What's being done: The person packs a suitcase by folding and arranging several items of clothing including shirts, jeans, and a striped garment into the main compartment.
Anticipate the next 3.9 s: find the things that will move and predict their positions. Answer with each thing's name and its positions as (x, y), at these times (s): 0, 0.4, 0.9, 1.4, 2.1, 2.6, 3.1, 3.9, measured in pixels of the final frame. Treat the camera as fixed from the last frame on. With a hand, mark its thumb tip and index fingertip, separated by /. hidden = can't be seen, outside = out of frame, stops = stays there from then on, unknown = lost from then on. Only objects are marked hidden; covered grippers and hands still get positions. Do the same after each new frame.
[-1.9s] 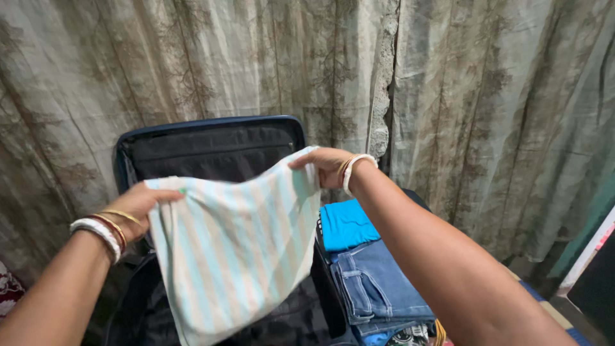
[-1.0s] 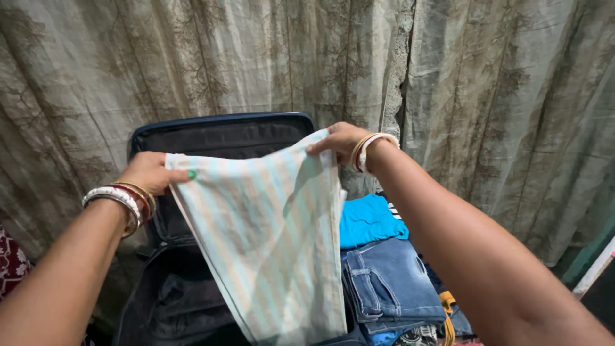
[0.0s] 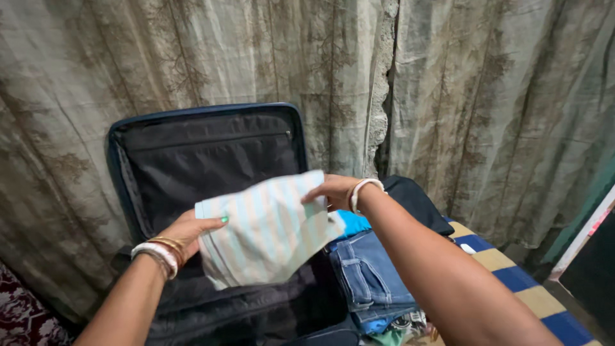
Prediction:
pastel striped garment: (264, 231) (262, 240) (273, 234) (341, 143) (391, 227) (402, 226) stops
left hand: (222, 215)/(227, 212) (214, 208)/(202, 207) (222, 195)/(217, 197) (299, 130)/(290, 124) (358, 234)/(343, 217) (373, 235)/(357, 208) (377, 230)/(365, 208) (377, 237)/(382, 215)
right hand: (303, 192)/(302, 183) (299, 193)/(295, 166) (314, 183)/(315, 171) (390, 124)/(382, 113) (416, 220)/(421, 211) (427, 225)/(425, 221) (382, 222)/(384, 204) (397, 210)/(394, 197)

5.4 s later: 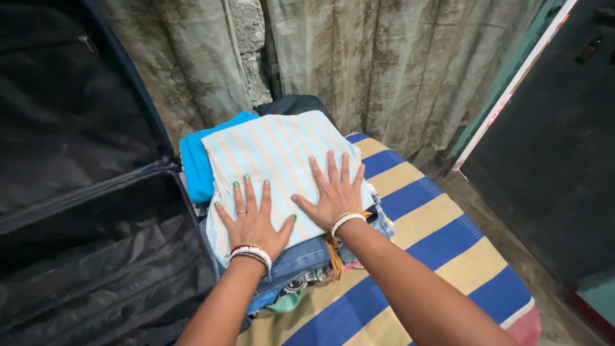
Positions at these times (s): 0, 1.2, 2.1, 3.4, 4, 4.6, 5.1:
navy blue suitcase: (86, 192) (86, 192) (86, 192) (112, 209) (95, 211) (79, 217) (70, 246)
left hand: (292, 219)/(266, 183) (280, 204)/(246, 162) (55, 171)/(16, 128) outside outside outside outside
right hand: (293, 199)/(313, 157) (266, 147)/(280, 125) (96, 159)/(69, 108) outside outside outside outside

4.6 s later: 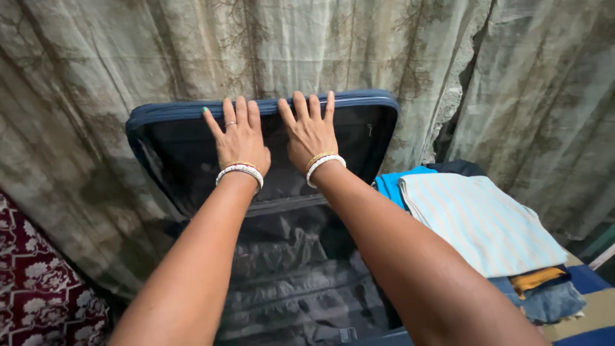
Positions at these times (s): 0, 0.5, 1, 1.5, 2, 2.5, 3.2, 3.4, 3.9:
navy blue suitcase: (279, 211) (282, 232) (282, 260) (288, 280) (290, 281) (289, 285) (292, 306) (294, 315) (294, 315)
left hand: (263, 148)/(249, 101) (269, 176)/(249, 127) (265, 199)/(254, 161) (275, 256)/(277, 224) (283, 317)/(289, 281) outside/(291, 316) outside/(257, 341) (275, 340)/(261, 303) (284, 302)/(266, 262)
right hand: (294, 135)/(283, 98) (301, 146)/(294, 116) (312, 184)/(300, 157) (332, 244)/(314, 219) (341, 307)/(319, 281) outside/(320, 312) outside/(362, 319) (346, 319)/(341, 277) (322, 292)/(321, 242)

